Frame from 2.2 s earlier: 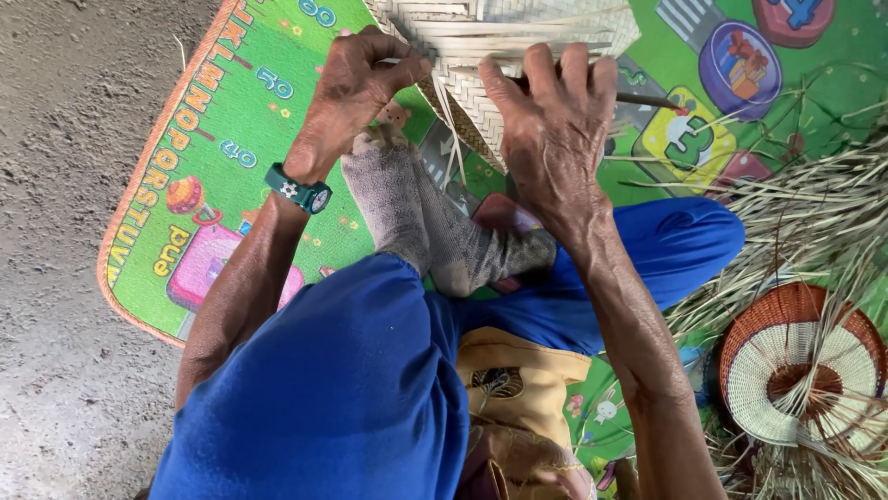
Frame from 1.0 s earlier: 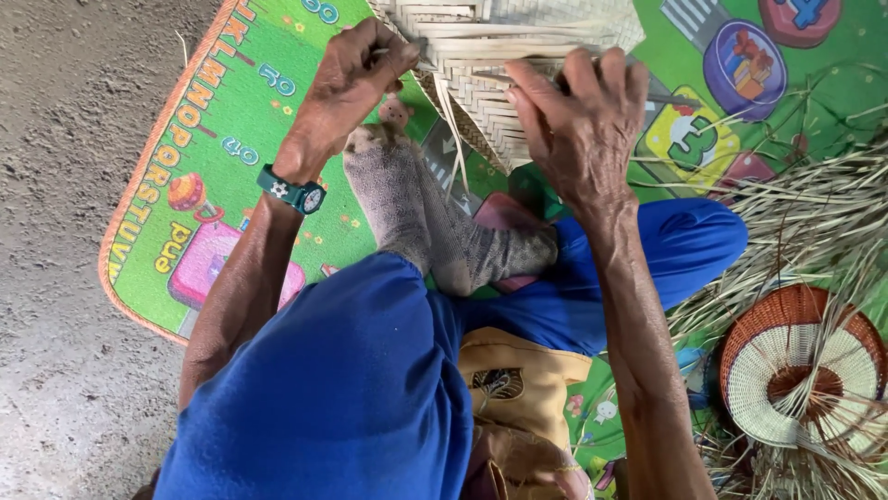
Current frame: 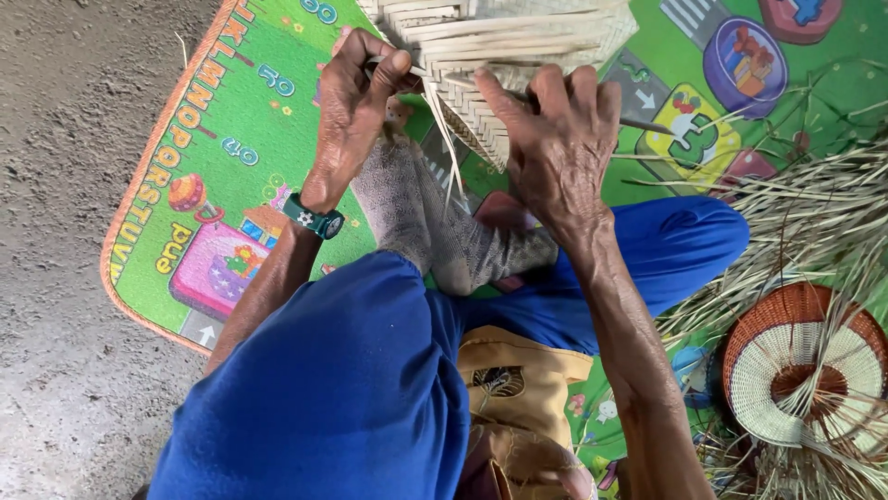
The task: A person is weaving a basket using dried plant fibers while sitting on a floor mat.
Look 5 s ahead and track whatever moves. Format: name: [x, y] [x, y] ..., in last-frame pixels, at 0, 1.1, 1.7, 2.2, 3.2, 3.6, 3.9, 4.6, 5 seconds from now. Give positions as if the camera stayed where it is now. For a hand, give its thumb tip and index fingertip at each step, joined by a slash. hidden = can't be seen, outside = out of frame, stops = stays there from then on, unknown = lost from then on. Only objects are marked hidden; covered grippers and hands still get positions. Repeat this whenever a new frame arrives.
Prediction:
thin metal weaving tool: [620, 119] [605, 98] [604, 99] [602, 96] [595, 94] [595, 96] [594, 92] [605, 101] [605, 114]
left hand: [410, 62]/[397, 64] [419, 83]/[416, 76] [415, 87]/[419, 69] [416, 81]/[417, 77] [406, 79]/[412, 80] [411, 85]/[410, 82] [413, 77]/[415, 78] stops
right hand: [511, 97]/[484, 65] [498, 93]/[464, 58] [503, 94]/[463, 60] [498, 93]/[457, 60] [489, 89]/[457, 63] [483, 87]/[452, 62] [479, 89]/[451, 69] [488, 82]/[468, 58] [490, 83]/[471, 60]

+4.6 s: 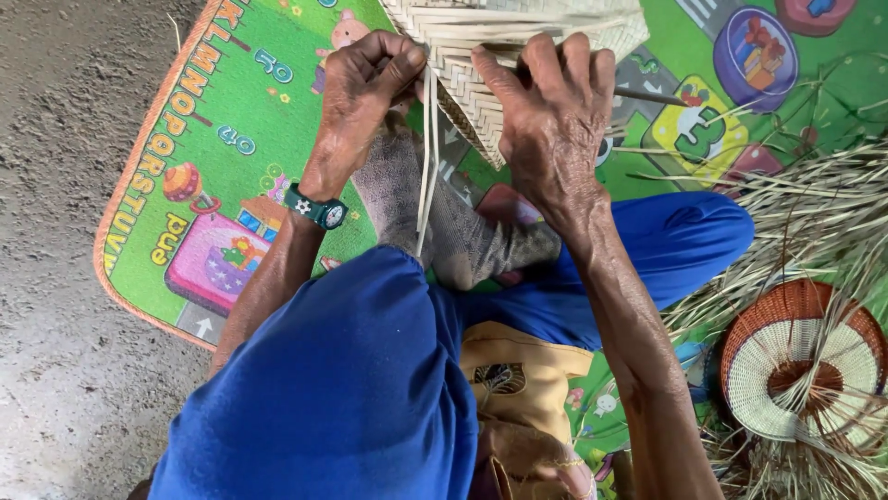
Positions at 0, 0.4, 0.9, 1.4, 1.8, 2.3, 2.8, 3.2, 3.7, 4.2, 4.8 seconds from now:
woven straw basket: [505, 42] [505, 39] [510, 48] [512, 51] [513, 55] [512, 54] [514, 54] [517, 54] [520, 47] [527, 47] [531, 49]
thin metal weaving tool: [622, 92] [621, 106] [604, 92] [614, 96] [616, 94] [621, 95] [623, 91] [621, 94] [643, 110] [628, 120] [631, 118]
left hand: [421, 59]/[423, 61] [422, 58]/[424, 62] [426, 59]/[426, 67] [422, 76]/[431, 71] [432, 80]/[434, 76] [428, 73]/[430, 73] [427, 72]/[425, 68] [440, 75]/[428, 71] [442, 68]/[439, 68] [445, 71]/[441, 74] [442, 70]/[445, 82]
right hand: [498, 68]/[478, 42] [500, 70]/[480, 44] [493, 81]/[467, 63] [478, 77]/[497, 78] [478, 72]/[497, 74] [468, 76]/[510, 89] [468, 79]/[511, 88] [464, 80]/[510, 94] [489, 68]/[528, 83] [491, 79]/[516, 91] [494, 80]/[520, 88]

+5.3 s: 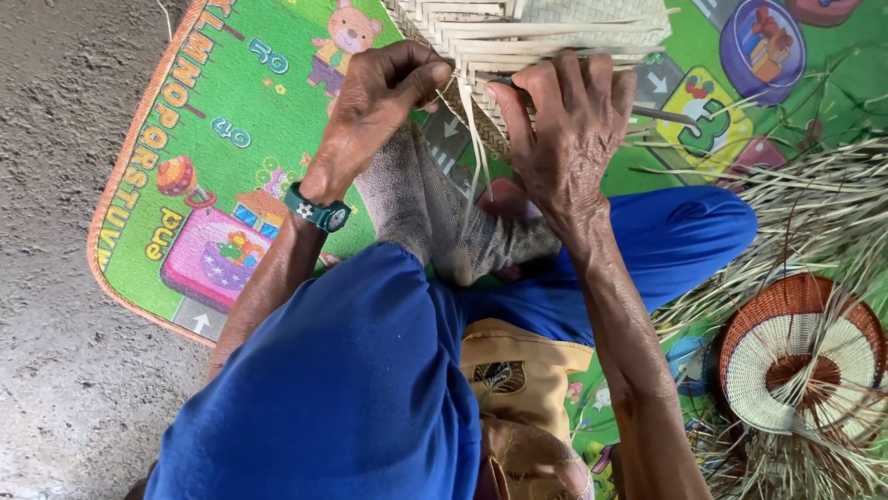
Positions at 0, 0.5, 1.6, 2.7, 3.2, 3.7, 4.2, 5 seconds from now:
thin metal weaving tool: [638, 110] [647, 105] hidden [656, 112] [605, 107] [607, 100] hidden hidden
left hand: [445, 75]/[449, 75] [448, 67]/[451, 78] [434, 75]/[436, 74] [419, 31]/[440, 38] [442, 52]/[454, 50] [410, 68]/[417, 54] [453, 93]/[461, 98] [463, 93]/[458, 97]
right hand: [489, 75]/[522, 85] [485, 79]/[530, 90] [552, 107]/[524, 71] [533, 79]/[500, 53] [490, 75]/[490, 77] [484, 46]/[485, 45] [495, 82]/[497, 24] [471, 98]/[471, 81]

